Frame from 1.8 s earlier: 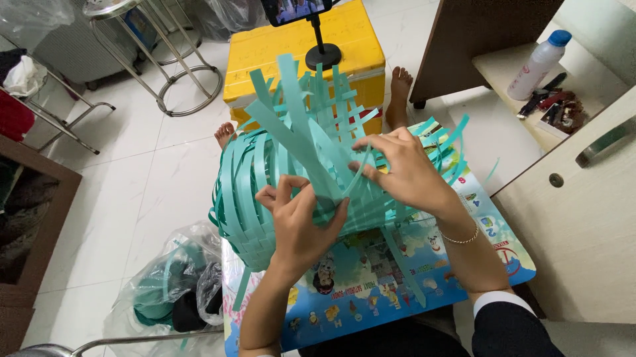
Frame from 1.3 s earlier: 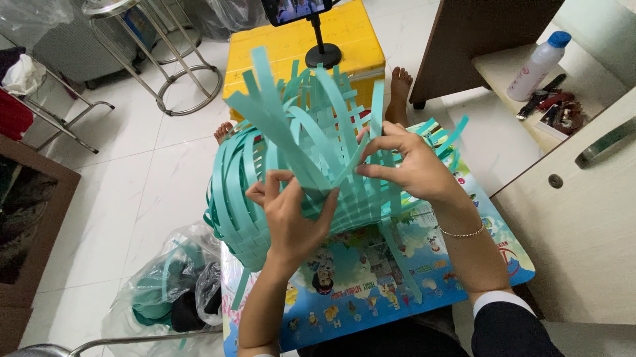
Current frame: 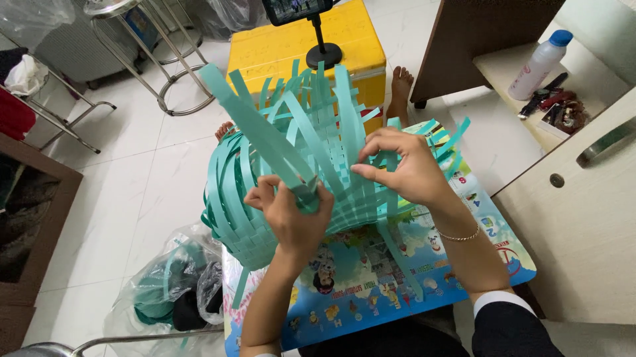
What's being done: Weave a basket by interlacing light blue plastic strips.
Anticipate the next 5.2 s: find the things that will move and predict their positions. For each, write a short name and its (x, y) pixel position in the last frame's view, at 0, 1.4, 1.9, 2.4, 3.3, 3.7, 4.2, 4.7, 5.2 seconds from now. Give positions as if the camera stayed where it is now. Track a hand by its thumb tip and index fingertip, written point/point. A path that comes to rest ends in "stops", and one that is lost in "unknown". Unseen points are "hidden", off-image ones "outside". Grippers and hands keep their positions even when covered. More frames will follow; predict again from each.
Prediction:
light blue woven plastic strip basket: (303, 174) (306, 171) (310, 178) (310, 175) (291, 160) (289, 161) (286, 161) (283, 170) (274, 186)
left hand: (314, 178)/(307, 186) (333, 180)/(320, 175) (329, 180)/(321, 177) (332, 179)/(314, 186) (309, 161)/(298, 167) (301, 160)/(293, 157) (286, 162)/(279, 164) (281, 190)/(271, 194) (257, 226)/(255, 222)
right hand: (354, 168)/(358, 163) (352, 179)/(367, 175) (364, 174)/(352, 171) (360, 156)/(358, 153) (363, 169)/(358, 166) (359, 177)/(355, 175) (371, 148)/(375, 142) (363, 170)/(351, 152) (362, 217)/(363, 200)

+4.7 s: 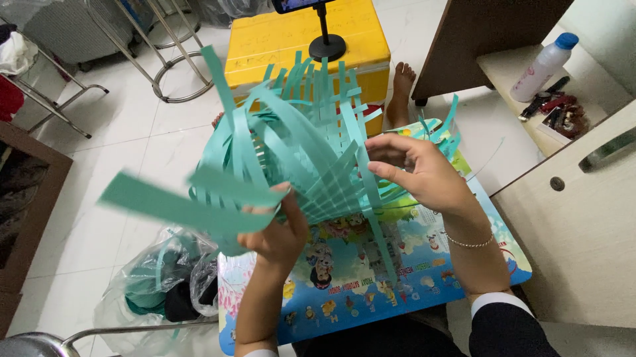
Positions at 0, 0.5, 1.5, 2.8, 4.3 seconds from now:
light blue woven plastic strip basket: (293, 164) (286, 180) (284, 186) (290, 187) (285, 194)
left hand: (291, 184)/(280, 188) (268, 220)/(264, 216) (271, 225)/(258, 217) (271, 225)/(256, 226) (261, 207)/(247, 207)
right hand: (375, 166)/(363, 147) (377, 215)/(378, 197) (375, 202)/(376, 182) (376, 170)/(375, 145) (371, 191)/(359, 161)

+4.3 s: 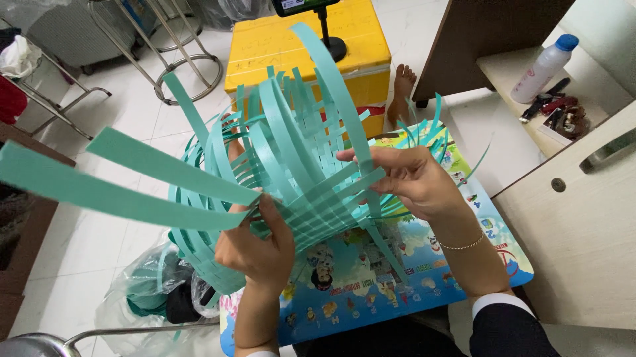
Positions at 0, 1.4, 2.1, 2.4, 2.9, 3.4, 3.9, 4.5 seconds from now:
left hand: (263, 201)/(249, 202) (282, 202)/(269, 199) (295, 203)/(284, 202) (294, 196)/(283, 201) (294, 188)/(283, 197) (294, 182)/(242, 152) (362, 195)/(341, 191) (362, 190)/(331, 195)
right hand: (369, 186)/(358, 156) (385, 219)/(343, 172) (370, 209)/(344, 193) (357, 207)/(342, 175) (379, 161)/(368, 143) (377, 183)/(369, 187) (373, 187)/(365, 194) (374, 201)/(375, 205)

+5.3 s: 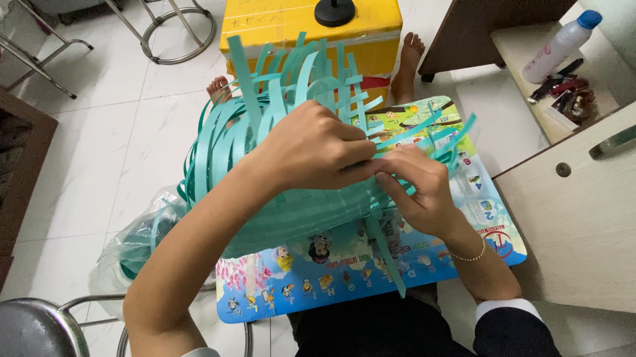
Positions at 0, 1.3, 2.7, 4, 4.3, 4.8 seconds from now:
light blue woven plastic strip basket: (296, 164) (305, 157) (321, 141) (318, 130) (313, 133) (346, 162)
left hand: (380, 154)/(345, 162) (394, 128)/(367, 138) (391, 213)/(362, 217) (395, 163)/(355, 170) (382, 68)/(348, 94) (428, 82)/(390, 97)
right hand: (375, 170)/(365, 172) (330, 208)/(338, 194) outside outside (438, 177)/(445, 163) (348, 266)/(339, 236)

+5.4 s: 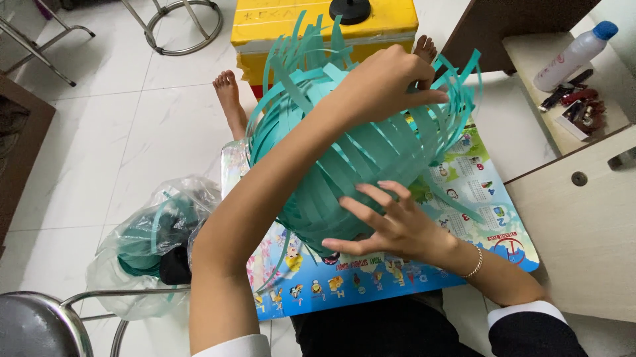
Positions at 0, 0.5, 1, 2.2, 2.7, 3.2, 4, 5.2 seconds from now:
light blue woven plastic strip basket: (348, 154) (358, 152) (364, 150) (358, 146) (358, 146) (363, 143) stops
left hand: (449, 99)/(406, 97) (328, 222)/(313, 213) (358, 210)/(341, 166) (360, 185)/(347, 142) (363, 175)/(355, 153) (360, 173)/(350, 151) (354, 165)/(322, 117) (392, 170)/(383, 176)
right hand: (334, 240)/(323, 243) (349, 246)/(346, 257) (361, 240)/(358, 254) (354, 230)/(350, 225) (353, 244)/(361, 216) (378, 226)/(392, 197) (368, 229)/(384, 209) (378, 237)/(390, 216)

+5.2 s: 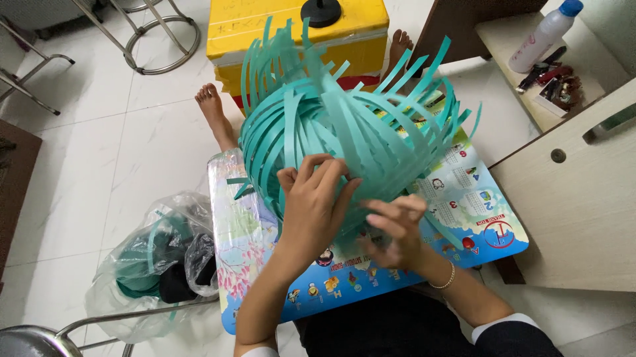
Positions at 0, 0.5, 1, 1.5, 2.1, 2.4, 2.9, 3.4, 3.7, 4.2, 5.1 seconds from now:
left hand: (358, 176)/(349, 183) (354, 176)/(348, 185) (375, 183)/(344, 164) (370, 185)/(357, 158) (374, 190)/(360, 156) (382, 189)/(350, 150) (377, 183)/(350, 147) (375, 186)/(345, 148) (375, 185)/(344, 146) (361, 184)/(301, 125) (391, 183)/(372, 156)
right hand: (357, 241)/(366, 219) (360, 226)/(371, 205) (351, 235)/(360, 223) (383, 230)/(400, 214) (369, 222)/(386, 205) (366, 225)/(376, 219) (362, 229)/(378, 217) (375, 231)/(395, 213) (375, 222)/(389, 192) (360, 221)/(373, 217) (376, 223)/(377, 223)

